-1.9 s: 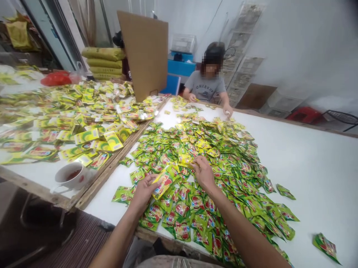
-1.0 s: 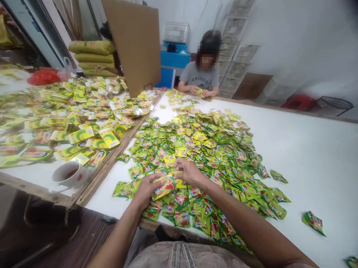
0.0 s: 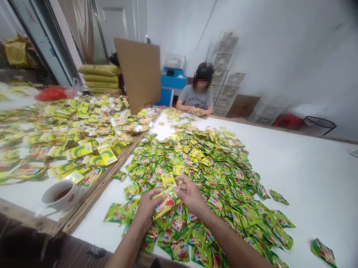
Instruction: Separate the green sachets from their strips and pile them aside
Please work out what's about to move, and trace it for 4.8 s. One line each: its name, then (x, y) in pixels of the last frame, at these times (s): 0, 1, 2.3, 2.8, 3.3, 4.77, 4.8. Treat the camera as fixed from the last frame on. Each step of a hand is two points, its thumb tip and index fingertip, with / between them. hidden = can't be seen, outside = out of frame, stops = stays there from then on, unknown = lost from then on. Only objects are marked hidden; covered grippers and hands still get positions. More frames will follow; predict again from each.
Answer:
yellow carton with watermelon print: hidden hidden (189, 137) (166, 178) (168, 202) (153, 197) (153, 197)
small yellow sachet: (168, 179) (168, 179) (168, 179) (168, 179) (178, 186) (167, 184) (168, 185)
left hand: (167, 194)/(165, 191) (116, 124)/(99, 119) (170, 152)/(167, 151) (170, 174)/(167, 171) (171, 196)/(172, 194) (155, 191)/(157, 181) (155, 191)/(157, 181)
right hand: (174, 188)/(177, 180) (172, 149)/(173, 145) (192, 141)/(195, 136) (189, 175)/(192, 171) (181, 181)/(186, 180) (163, 184)/(166, 181) (163, 185)/(165, 182)

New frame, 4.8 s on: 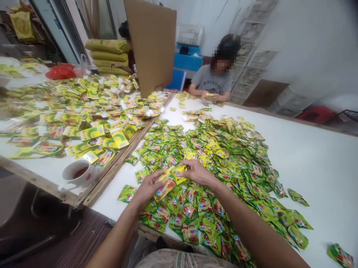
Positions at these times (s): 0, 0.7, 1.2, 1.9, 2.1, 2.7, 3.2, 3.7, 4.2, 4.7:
yellow carton with watermelon print: hidden hidden hidden hidden hidden (202, 121) (174, 160) (171, 167) (175, 176) (166, 173)
small yellow sachet: (190, 156) (190, 156) (190, 156) (190, 156) (190, 156) (190, 156) (191, 156) (192, 157) (185, 170) hidden
left hand: (168, 180)/(169, 170) (173, 177)/(174, 168) (176, 177)/(176, 169) unknown
right hand: (176, 175)/(178, 172) (179, 169)/(183, 172) (176, 181)/(176, 175) (192, 130)/(191, 128) (199, 118)/(199, 118) (204, 119)/(199, 122) (186, 151)/(184, 153) (191, 156)/(190, 155) (183, 170)/(183, 168) (191, 151)/(186, 146)

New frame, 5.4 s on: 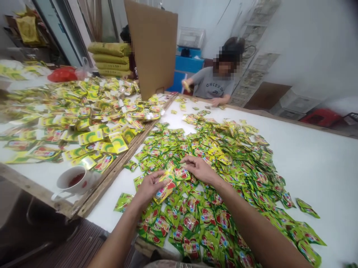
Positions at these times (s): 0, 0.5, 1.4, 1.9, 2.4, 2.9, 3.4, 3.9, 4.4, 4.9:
yellow carton with watermelon print: (164, 189) (167, 192) (169, 187) (171, 176) hidden hidden hidden hidden hidden hidden
yellow carton with watermelon print: hidden hidden hidden hidden hidden (190, 119) (187, 123) (186, 128) (198, 127) (190, 157)
left hand: (171, 180)/(168, 172) (172, 182)/(172, 176) (171, 177)/(172, 173) (179, 177)/(178, 168) unknown
right hand: (182, 167)/(181, 166) (181, 169)/(178, 167) (178, 177)/(176, 172) (172, 165)/(173, 152) (185, 130)/(184, 125) (188, 123)/(191, 113) (187, 127)/(188, 120) (183, 132)/(183, 125) (201, 132)/(200, 129) (190, 161)/(192, 160)

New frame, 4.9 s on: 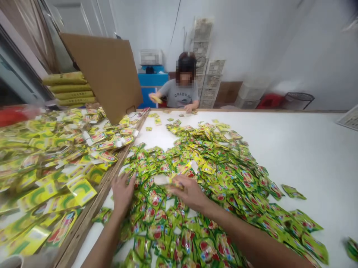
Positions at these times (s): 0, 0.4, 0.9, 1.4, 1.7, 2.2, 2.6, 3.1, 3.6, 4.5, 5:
yellow carton with watermelon print: (169, 182) (159, 216) (167, 235) (170, 243) (172, 244) (163, 240) (168, 247) (167, 238) (161, 243) (162, 253) (165, 239)
yellow carton with watermelon print: (187, 170) (187, 170) (187, 170) (187, 170) (208, 236) (211, 240) (211, 240) (211, 240) (211, 240) hidden hidden
small yellow sachet: hidden hidden hidden (189, 199) (189, 199) (181, 191) (175, 227) hidden hidden hidden hidden
small green sachet: hidden hidden hidden hidden hidden hidden hidden (190, 178) (179, 207) (167, 223) hidden
left hand: (135, 176)/(132, 174) (160, 213)/(155, 206) (167, 221)/(163, 215) (169, 229)/(168, 219) (171, 231)/(168, 222) (165, 231)/(162, 221) (170, 235)/(166, 228) (168, 226)/(165, 222) (164, 230)/(160, 227) (167, 242)/(166, 223) (173, 244)/(175, 232)
right hand: (171, 188)/(173, 186) (166, 236)/(167, 206) (193, 233)/(182, 222) (202, 238)/(197, 230) (207, 236)/(204, 227) (184, 195)/(184, 190) (172, 223)/(183, 224) (189, 181)/(191, 172) (179, 211)/(179, 204) (170, 228)/(165, 215) (168, 241)/(163, 208)

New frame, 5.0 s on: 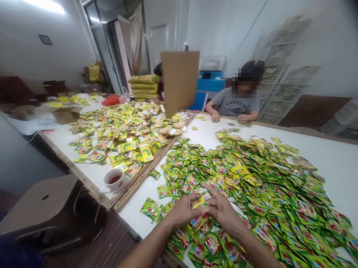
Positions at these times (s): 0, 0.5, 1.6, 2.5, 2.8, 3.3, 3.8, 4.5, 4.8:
yellow carton with watermelon print: hidden (241, 227) (195, 210) (194, 220) (194, 225) (197, 223) (199, 221) (197, 223) (193, 218)
small yellow sachet: hidden hidden (211, 197) (207, 204) (208, 207) (209, 204) (210, 201) (209, 205) hidden
left hand: (209, 207)/(209, 205) (198, 166)/(191, 166) (201, 203)/(198, 200) (201, 208)/(199, 206) (202, 212)/(201, 208) (202, 209)/(200, 205) (204, 208)/(201, 203) (202, 207)/(201, 206) (196, 203)/(195, 203)
right hand: (203, 205)/(202, 186) (242, 229)/(253, 213) (215, 189)/(211, 189) (206, 200)/(209, 193) (206, 204)/(208, 195) (210, 197)/(214, 198) (212, 197)/(217, 201) (212, 202)/(215, 208) (215, 211)/(218, 208)

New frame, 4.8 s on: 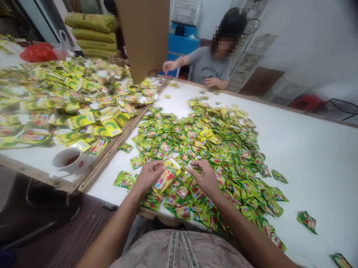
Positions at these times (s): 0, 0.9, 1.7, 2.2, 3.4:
yellow carton with watermelon print: (165, 179) (162, 184) (168, 181) (168, 181) (168, 171)
small green sachet: (189, 169) (176, 167) hidden hidden hidden
left hand: (167, 167)/(167, 166) (169, 170)/(169, 170) (172, 167)/(171, 164) (174, 167)/(173, 162) (174, 175)/(175, 165)
right hand: (184, 168)/(187, 166) (175, 168)/(175, 166) (178, 166)/(178, 176) (170, 175)/(173, 175) (171, 167)/(170, 169)

